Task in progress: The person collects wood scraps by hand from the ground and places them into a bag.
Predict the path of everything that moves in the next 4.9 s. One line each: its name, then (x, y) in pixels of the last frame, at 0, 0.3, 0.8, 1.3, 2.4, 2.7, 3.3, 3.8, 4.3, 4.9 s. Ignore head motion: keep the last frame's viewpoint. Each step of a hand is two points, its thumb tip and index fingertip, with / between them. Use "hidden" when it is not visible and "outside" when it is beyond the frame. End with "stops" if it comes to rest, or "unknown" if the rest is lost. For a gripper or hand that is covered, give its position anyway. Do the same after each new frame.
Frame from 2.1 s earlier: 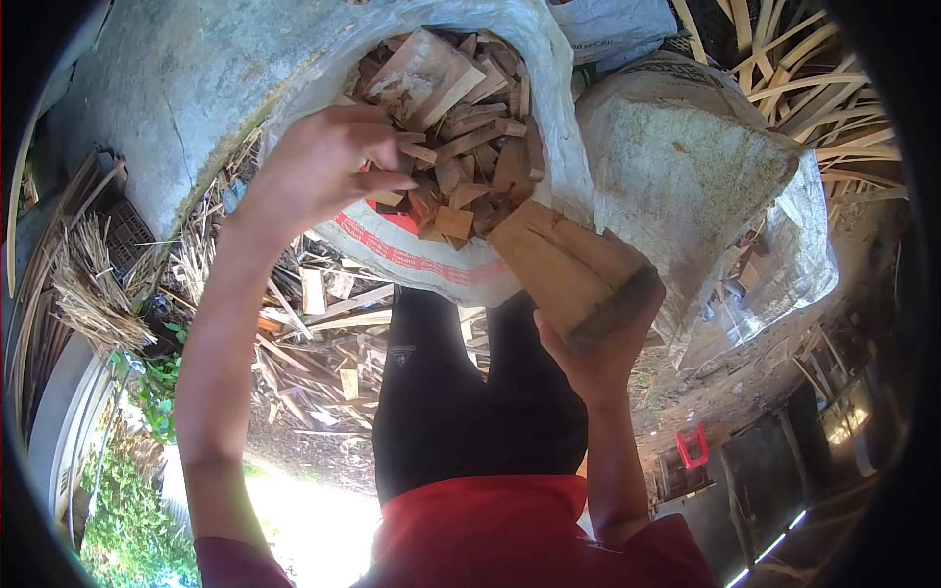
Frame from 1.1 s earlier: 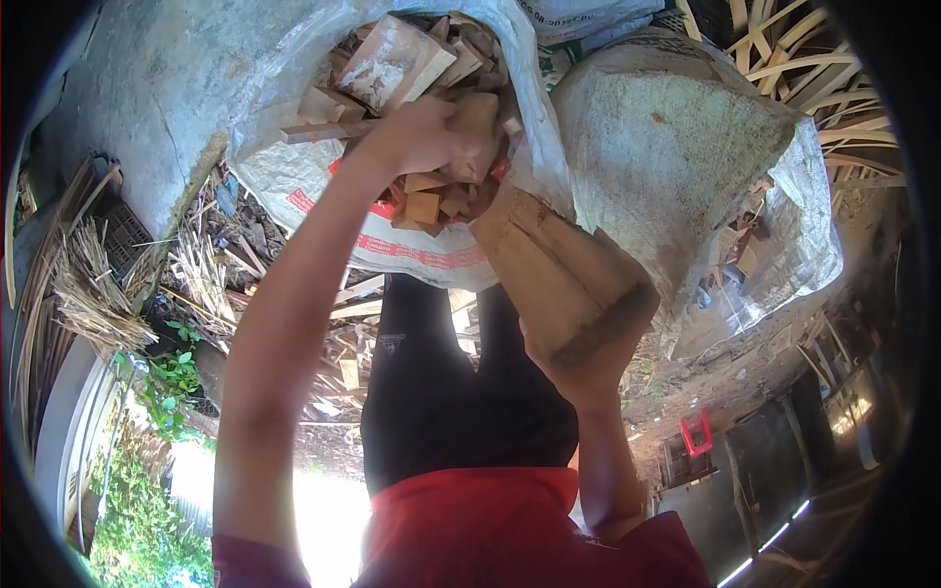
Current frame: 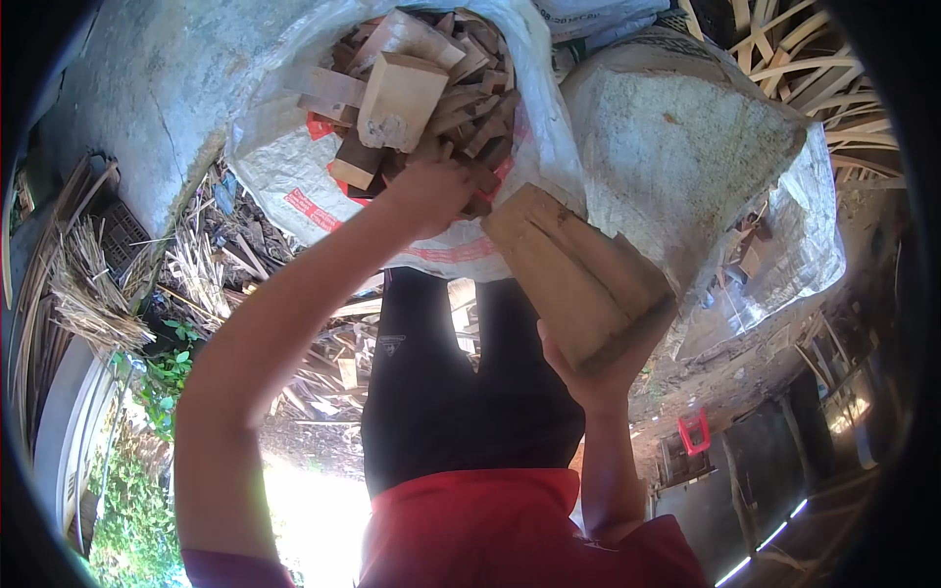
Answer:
large wide wooden slab: (578, 276) (590, 273) (611, 264) (576, 148) (340, 76) (325, 82) stops
wood block with white patch: (412, 40) (412, 40) (412, 40) (412, 40) hidden hidden hidden hidden hidden (442, 43)
short thin wood stick: hidden hidden hidden hidden hidden hidden (419, 195) (354, 96) (338, 100) hidden
small brown wood block: (356, 162) (356, 162) (356, 162) (356, 162) (356, 162) (356, 162) hidden hidden hidden (302, 173)
left hand: (446, 213)/(464, 192) (421, 211)/(440, 197) (405, 209)/(448, 178) (363, 211)/(376, 131) (315, 123)/(281, 85) (310, 146)/(274, 110) (355, 177)/(356, 174) (278, 167)/(292, 154) (270, 179)/(280, 163) (294, 143)/(330, 141)
right hand: (534, 326)/(645, 265) (549, 324)/(663, 275) (572, 304)/(707, 263) (514, 197)/(661, 113) (485, 175)/(491, 167) (455, 192)/(475, 175) (455, 235)/(470, 248) (349, 177)/(377, 138) (343, 156)/(363, 152) (450, 43)/(478, 24)

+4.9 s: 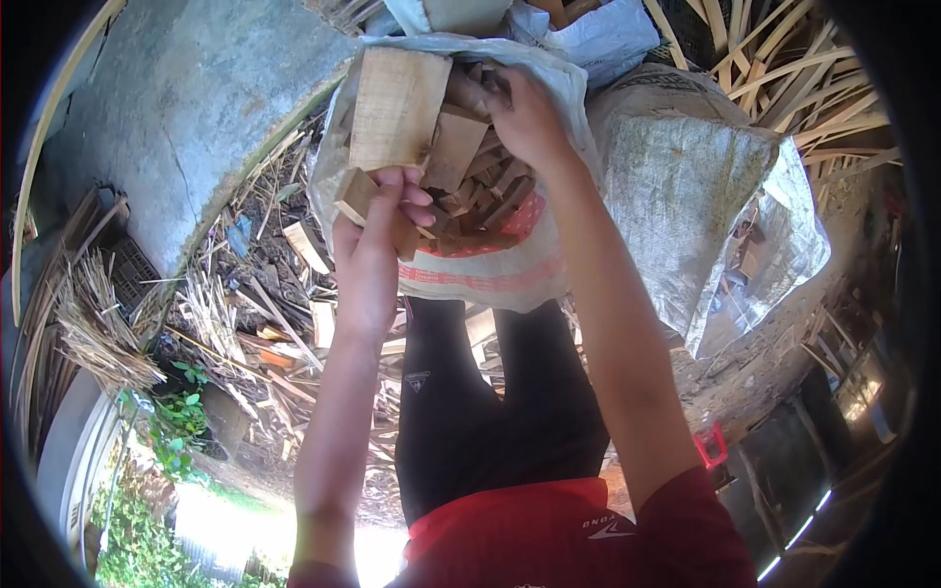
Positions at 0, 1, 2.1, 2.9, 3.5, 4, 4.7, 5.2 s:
wood block with white patch: (473, 91) (519, 150) hidden hidden hidden hidden hidden hidden
small brown wood block: (370, 206) (384, 213) (476, 219) hidden hidden hidden hidden hidden
small bluish-white woven sack: (588, 35) (588, 35) (588, 35) (595, 23) (620, 25) (668, 9) (628, 5) (621, 12)
grey-brown wooden slat: hidden hidden hidden (624, 1) (624, 1) (624, 1) outside (602, 2)
left hand: (388, 175)/(413, 176) (409, 187)/(427, 189) (484, 229)/(487, 180) (473, 264)/(466, 199) (471, 277)/(477, 240) (669, 42)/(649, 36) (675, 96)/(650, 102) (667, 104)/(648, 104)
right hand: (487, 92)/(507, 75) (525, 166)/(564, 135) (516, 230)/(517, 188) (607, 97)/(605, 90) (588, 119)/(593, 93) (636, 144)/(641, 144) outside outside

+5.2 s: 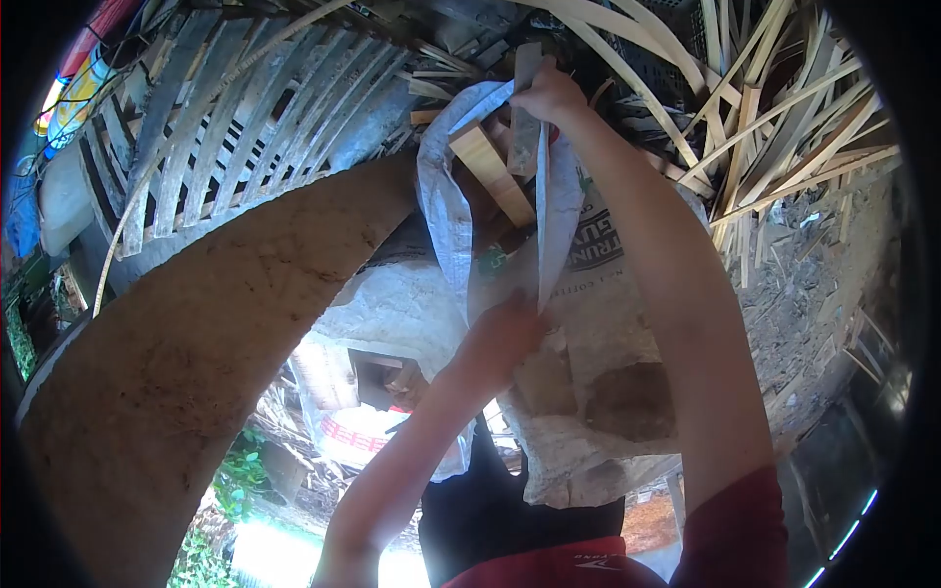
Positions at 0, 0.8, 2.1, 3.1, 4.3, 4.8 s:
small bluish-white woven sack: (500, 191) (498, 197) (477, 185) (470, 171) (486, 185) (497, 182)
grey-brown wooden slat: (525, 112) (550, 113) hidden hidden hidden hidden
left hand: (547, 321)/(529, 320) (535, 340)/(536, 318) (509, 292)/(485, 299) (510, 305)/(486, 271) (438, 310)/(437, 316) (447, 323)/(440, 331)
right hand: (509, 99)/(546, 66) (533, 107)/(538, 84) (491, 236)/(489, 231) (479, 242)/(484, 238) (485, 238)/(487, 234) (493, 238)/(495, 235)

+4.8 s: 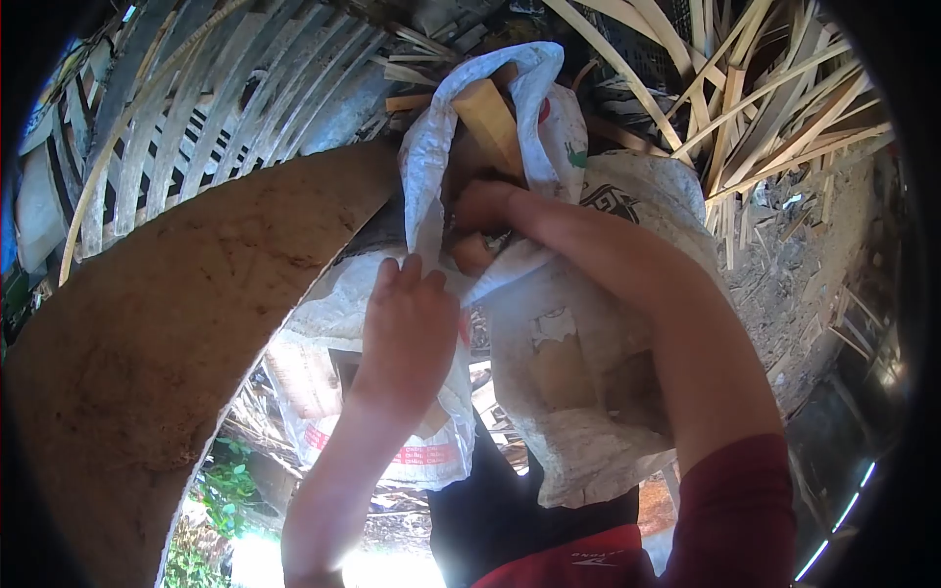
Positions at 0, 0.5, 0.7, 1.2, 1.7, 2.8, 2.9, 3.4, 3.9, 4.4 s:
small bluish-white woven sack: (493, 150) (491, 147) (490, 144) (491, 137) (493, 154) (497, 150) (503, 152) (508, 154) (507, 141) (516, 140)
pinkish-brown wooden plank: (470, 253) (490, 261) (502, 274) (511, 209) (493, 179) (493, 115) (493, 114) (485, 121) (490, 137) (490, 137)
olive-brown wood batten: hidden hidden hidden hidden hidden hidden hidden hidden (546, 155) (576, 114)
left hand: (440, 312)/(433, 322) (454, 303)/(442, 309) (479, 300)/(452, 302) (508, 289)/(479, 233) (524, 205)/(472, 172) (495, 203)/(467, 130) (494, 203)/(462, 138) (496, 218)/(471, 165) (508, 214)/(511, 193) (552, 167)/(562, 149)
right hand: (480, 221)/(482, 219) (483, 214)/(479, 211) (481, 221)/(478, 216) (485, 185)/(465, 160) (493, 150)/(506, 109) (544, 153)/(549, 144) (551, 151)/(553, 134) (552, 149)/(555, 112) (568, 169)/(566, 127) (581, 135)/(587, 91)

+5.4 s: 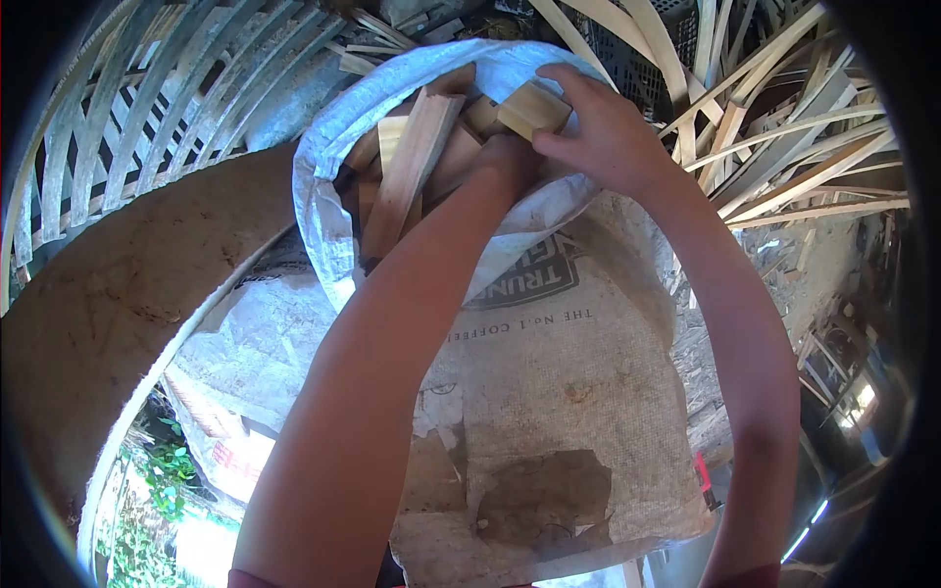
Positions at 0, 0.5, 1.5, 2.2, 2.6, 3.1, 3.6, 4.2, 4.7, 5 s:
small bluish-white woven sack: (441, 154) (437, 167) (431, 181) (441, 178) (443, 169) (436, 170) (436, 170) (416, 152) (423, 168) (423, 165)
yellowish wooden plank: (393, 141) (393, 141) (393, 141) (393, 141) (393, 141) (391, 132) (407, 207) (388, 223) (398, 251) hidden
olive-brown wood batten: (532, 112) (527, 98) (504, 195) (502, 190) (482, 126) hidden hidden hidden hidden hidden
long orange-yellow wood beam: hidden hidden (248, 321) (295, 421) (255, 423) (228, 417) (208, 399) (193, 381) (210, 396) (285, 368)
left hand: (529, 167)/(531, 156) (517, 176)/(524, 150) (255, 357)/(205, 253) (284, 503)/(248, 461) (270, 509)/(220, 472) (237, 510)/(187, 476) (226, 506)/(170, 444) (214, 489)/(157, 420) (243, 497)/(181, 454) (302, 456)/(269, 398)
right hand: (545, 134)/(545, 73) (539, 129)/(550, 49) (535, 225)/(510, 177) (508, 219)/(530, 198) (489, 187)/(498, 139) (386, 149)/(434, 89) (439, 227)/(456, 145) (417, 231)/(409, 188) (425, 258)/(413, 217) (443, 203)/(439, 173)

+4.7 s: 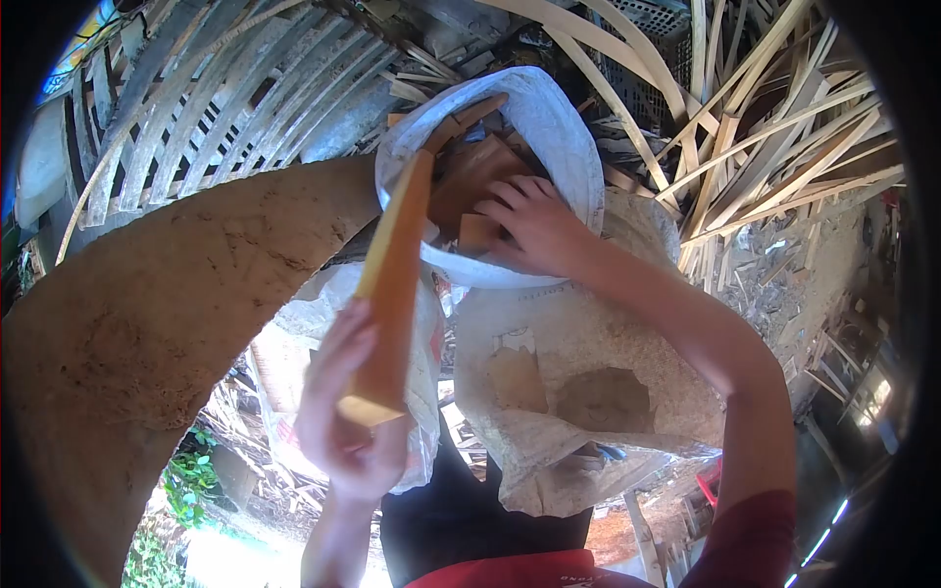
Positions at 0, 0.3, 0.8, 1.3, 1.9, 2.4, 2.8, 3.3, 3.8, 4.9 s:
small bluish-white woven sack: (490, 176) (489, 174) (486, 168) (484, 208) (478, 201) (478, 205) (479, 208) stops
long orange-yellow wood beam: (390, 291) (451, 271) (444, 276) (437, 390) (422, 358) (424, 373) (419, 400) (416, 555) outside outside
left hand: (384, 391)/(363, 331) (442, 348)/(445, 286) (447, 360)/(443, 289) (449, 492)/(459, 445) (445, 467)/(445, 419) (446, 482)/(441, 443) (435, 507)/(433, 478) outside outside outside
right hand: (497, 240)/(488, 209) (511, 199)/(509, 178) (471, 99)/(452, 62) (571, 264)/(556, 252) (530, 259)/(518, 224) (524, 217)/(504, 153) (544, 248)/(517, 164) (644, 489)/(675, 489) outside outside

